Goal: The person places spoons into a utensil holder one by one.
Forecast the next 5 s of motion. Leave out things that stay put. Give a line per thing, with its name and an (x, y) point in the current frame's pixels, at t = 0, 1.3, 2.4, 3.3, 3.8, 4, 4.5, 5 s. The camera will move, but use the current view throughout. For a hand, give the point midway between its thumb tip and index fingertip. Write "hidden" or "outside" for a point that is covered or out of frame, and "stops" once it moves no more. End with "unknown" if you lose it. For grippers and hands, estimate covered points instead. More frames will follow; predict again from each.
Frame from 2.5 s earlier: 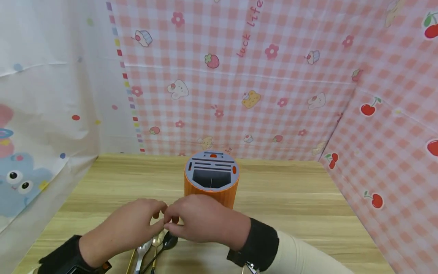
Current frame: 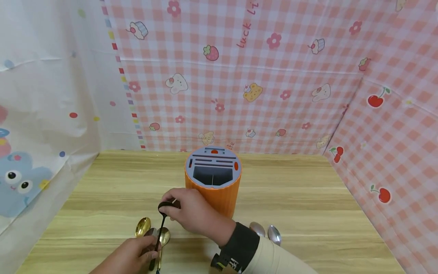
black spoon: (160, 232) (192, 164) (225, 158) (234, 165) stops
left hand: (161, 248) (196, 189) (224, 171) (222, 164) (198, 174) (188, 185) (169, 221) (163, 256)
right hand: (161, 207) (189, 152) (221, 148) (228, 132) (193, 166) (181, 180) (164, 216) (165, 234)

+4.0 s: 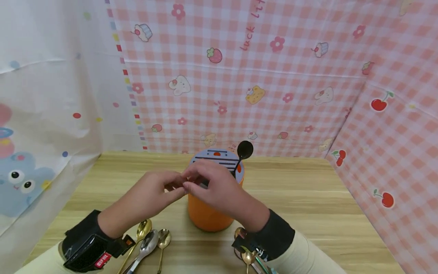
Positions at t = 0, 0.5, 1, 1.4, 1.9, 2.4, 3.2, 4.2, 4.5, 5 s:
gold spoon with dark green handle: (162, 254) (162, 254) (162, 254) (160, 257) (158, 260) (156, 250) (158, 234) (205, 162) (212, 151) (211, 163)
left hand: (190, 187) (170, 223) (165, 258) (166, 260) (157, 266) (162, 255) (166, 233) (204, 177) (214, 162) (210, 166)
right hand: (184, 182) (166, 218) (166, 236) (164, 244) (167, 247) (166, 242) (157, 208) (204, 140) (212, 129) (207, 145)

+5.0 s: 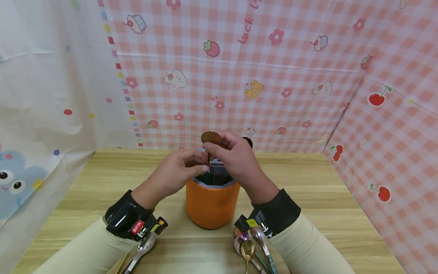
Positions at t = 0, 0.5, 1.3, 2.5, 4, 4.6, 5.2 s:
gold spoon with dark green handle: (209, 161) (211, 167) (216, 178) stops
silver spoon with black marbled handle: (138, 256) (138, 256) (138, 256) (136, 258) (145, 228) (160, 197) (199, 143)
left hand: (208, 164) (200, 161) (164, 203) (142, 257) (149, 241) (168, 211) (200, 166)
right hand: (205, 142) (201, 147) (160, 204) (147, 246) unknown

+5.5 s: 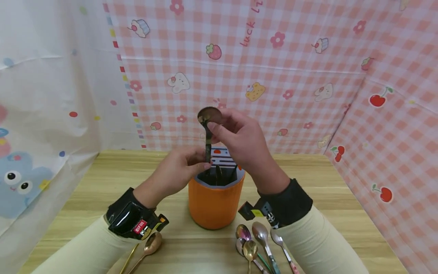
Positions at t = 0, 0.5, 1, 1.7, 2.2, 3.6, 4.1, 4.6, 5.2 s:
silver spoon with black marbled handle: (208, 145) (205, 167) (203, 166) (199, 164) stops
long gold spoon: (134, 250) (134, 250) (134, 250) (134, 250) (134, 250) (134, 249) (135, 235) (142, 231) (163, 209)
left hand: (211, 162) (201, 161) (190, 168) (160, 210) (146, 239) (134, 255) (140, 238) (150, 227) (170, 225)
right hand: (208, 124) (204, 139) (188, 152) (154, 209) unknown

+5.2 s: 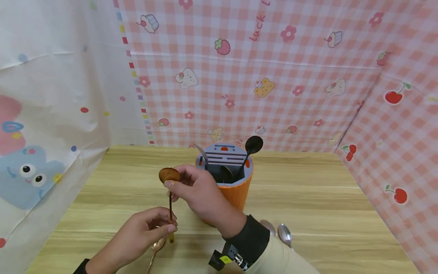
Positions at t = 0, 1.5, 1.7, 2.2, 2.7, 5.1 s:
long gold spoon: (170, 205) (220, 147) (218, 154) (215, 162) stops
left hand: (177, 220) (219, 165) (216, 164) (211, 168) (194, 175) (152, 271)
right hand: (168, 179) (218, 121) (216, 130) (209, 137) (190, 158) (158, 254)

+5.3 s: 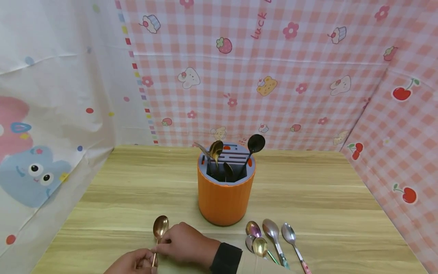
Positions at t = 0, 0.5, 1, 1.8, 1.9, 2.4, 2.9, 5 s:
long copper spoon: (155, 253) (158, 241) (168, 226) (215, 168) (221, 162) (247, 138) (244, 149) (246, 163)
left hand: (159, 261) (164, 246) (174, 234) (216, 187) (221, 182) (243, 159) (242, 158) (258, 238)
right hand: (162, 247) (160, 220) (169, 200) (214, 147) (220, 140) (246, 118) (244, 130) unknown

